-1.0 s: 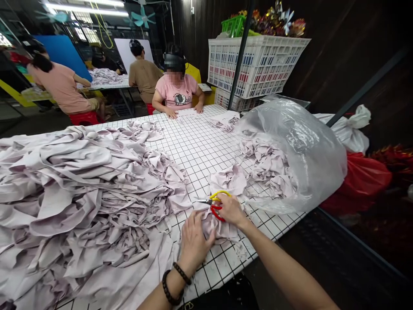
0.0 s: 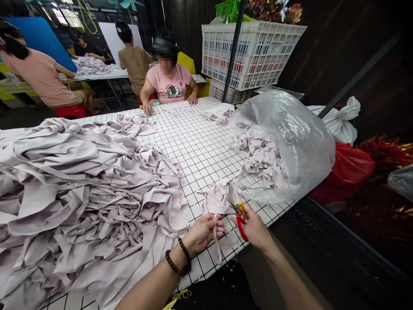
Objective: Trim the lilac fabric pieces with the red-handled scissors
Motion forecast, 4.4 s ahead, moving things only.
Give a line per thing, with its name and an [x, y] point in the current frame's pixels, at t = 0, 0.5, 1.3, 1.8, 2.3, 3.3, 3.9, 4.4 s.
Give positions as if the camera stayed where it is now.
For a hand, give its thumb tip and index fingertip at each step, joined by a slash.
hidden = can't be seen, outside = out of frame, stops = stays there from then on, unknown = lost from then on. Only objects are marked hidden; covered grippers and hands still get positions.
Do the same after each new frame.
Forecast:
red and yellow handled scissors: [240, 214] [236, 179] [230, 210] [240, 221] [238, 222] [243, 214] [224, 169] [271, 162]
lilac fabric piece: [219, 201] [216, 201] [216, 207] [219, 207] [217, 209] [214, 210] [220, 216] [198, 199]
right hand: [231, 221]/[231, 214] [230, 181]/[233, 180] [221, 210]/[224, 208] [236, 227]/[245, 225] [232, 226]/[241, 224] [230, 215]/[239, 216] [214, 173]/[218, 172] [250, 169]/[260, 168]

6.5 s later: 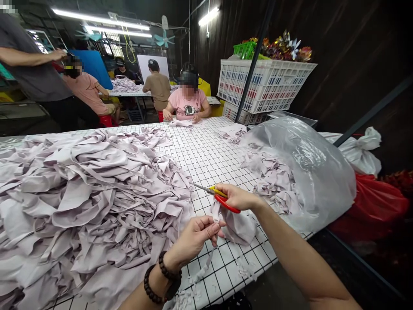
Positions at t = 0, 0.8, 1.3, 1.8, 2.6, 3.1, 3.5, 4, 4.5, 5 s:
red and yellow handled scissors: [218, 195] [235, 234] [231, 234] [233, 236] [253, 191] [194, 264] [195, 288] [230, 247] [250, 237] [249, 249]
lilac fabric piece: [235, 224] [221, 233] [219, 235] [222, 235] [271, 188] hidden hidden hidden hidden hidden
left hand: [220, 223]/[222, 229] [211, 225]/[215, 233] [213, 227]/[217, 235] [214, 230]/[218, 238] [174, 180]/[169, 176] [213, 213]/[205, 219] [222, 250]/[216, 240] [226, 241]/[220, 247] [233, 228]/[234, 234] [236, 232]/[235, 238]
right hand: [216, 209]/[216, 202] [228, 245]/[240, 240] [224, 243]/[236, 239] [225, 243]/[241, 245] [260, 194]/[256, 191] [208, 263]/[201, 259] [210, 286]/[204, 284] [230, 256]/[228, 250] [238, 237]/[242, 235] [244, 250]/[251, 249]

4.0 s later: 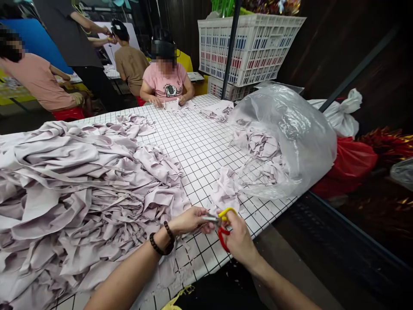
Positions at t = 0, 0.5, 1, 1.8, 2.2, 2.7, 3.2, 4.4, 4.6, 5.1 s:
red and yellow handled scissors: [221, 223] [240, 211] [239, 221] [241, 220] [222, 175] [285, 195] [261, 212] [234, 217] stops
lilac fabric piece: [225, 192] [225, 191] [226, 191] [226, 192] [219, 204] [214, 188] [214, 193] stops
left hand: [216, 219]/[212, 224] [222, 206]/[224, 212] [225, 209]/[225, 214] [222, 210]/[223, 217] [212, 208]/[208, 218] [217, 200]/[220, 210] [227, 211]/[231, 213] [217, 208]/[221, 216] stops
right hand: [222, 231]/[219, 226] [228, 213]/[232, 211] [234, 223]/[241, 222] [237, 218]/[246, 222] [222, 176]/[226, 175] [259, 198]/[271, 201] [246, 218]/[246, 209] [229, 222]/[240, 221] [227, 220]/[236, 219] [227, 220]/[237, 220]

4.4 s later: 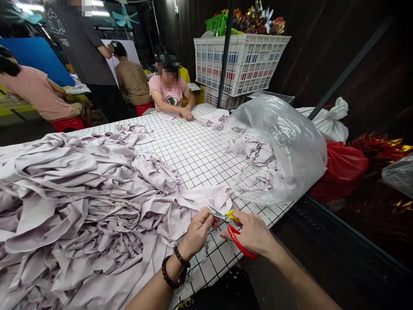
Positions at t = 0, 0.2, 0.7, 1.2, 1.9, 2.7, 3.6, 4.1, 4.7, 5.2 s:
red and yellow handled scissors: [231, 224] [230, 223] [229, 225] [249, 214] [265, 169] [240, 181] [218, 186] [224, 203] [229, 224] [228, 225]
lilac fabric piece: [209, 199] [208, 199] [208, 200] [209, 200] [254, 174] hidden hidden hidden hidden hidden
lilac fabric piece: hidden hidden hidden hidden hidden [213, 218] [215, 219] [214, 220] [212, 230] [210, 231]
left hand: [214, 215]/[218, 223] [215, 216]/[219, 223] [214, 216]/[219, 225] [213, 214]/[214, 218] [139, 163]/[122, 161] [199, 208]/[205, 204] [212, 217]/[218, 227] [203, 215]/[212, 219] [208, 216]/[212, 229] [207, 219]/[211, 230]
right hand: [227, 229]/[237, 227] [224, 227]/[234, 226] [224, 227]/[234, 227] [238, 213]/[245, 217] [259, 168]/[262, 166] [230, 191]/[236, 188] [211, 193]/[214, 189] [216, 211]/[224, 206] [221, 233]/[234, 226] [219, 235]/[236, 230]

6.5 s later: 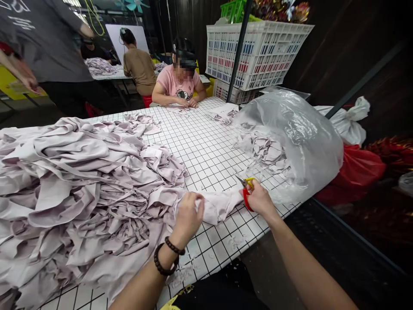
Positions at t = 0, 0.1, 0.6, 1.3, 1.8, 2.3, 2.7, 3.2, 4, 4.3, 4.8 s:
red and yellow handled scissors: [247, 189] [242, 198] [245, 201] [239, 213] [244, 221] [239, 219] [238, 220] [239, 223] [260, 218] [258, 171] [256, 152]
lilac fabric piece: [216, 207] [212, 206] [214, 203] [220, 205] [224, 211] [222, 209] [221, 209] [222, 210] [225, 213] [220, 203] [265, 146]
left hand: [202, 201]/[203, 199] [217, 212]/[217, 215] [223, 211]/[224, 220] [219, 210]/[222, 217] [220, 208]/[224, 213] [222, 211]/[226, 215] [221, 211]/[226, 215] [221, 211]/[223, 219] [218, 213]/[214, 204] [201, 204]/[203, 198] [155, 162]/[149, 160]
right hand: [243, 193]/[246, 190] [237, 201]/[242, 199] [236, 202]/[238, 198] [226, 216]/[232, 212] [239, 226]/[250, 225] [235, 223]/[244, 222] [235, 224]/[243, 223] [233, 225]/[243, 227] [247, 217]/[257, 223] [254, 172]/[258, 173] [256, 152]/[258, 151]

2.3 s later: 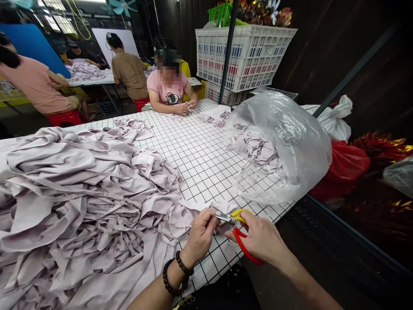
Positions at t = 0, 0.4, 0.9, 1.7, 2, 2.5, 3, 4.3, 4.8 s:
red and yellow handled scissors: [236, 224] [235, 225] [235, 228] [256, 222] [252, 172] [249, 153] [222, 233] [245, 220] [233, 221]
lilac fabric piece: [217, 215] [217, 216] [217, 216] [221, 218] [216, 208] [258, 147] hidden hidden hidden
left hand: [218, 217]/[222, 221] [217, 218]/[222, 222] [216, 217]/[219, 226] [214, 219]/[210, 209] [196, 209]/[199, 204] [147, 169]/[141, 167] [216, 214]/[213, 214] [218, 206]/[223, 213] [218, 208]/[218, 219]
right hand: [232, 229]/[241, 226] [231, 230]/[239, 228] [229, 231]/[239, 232] [243, 221]/[253, 226] [248, 174]/[252, 174] [249, 154]/[251, 152] [213, 237]/[215, 232] [235, 221]/[245, 221] [226, 226]/[235, 222]

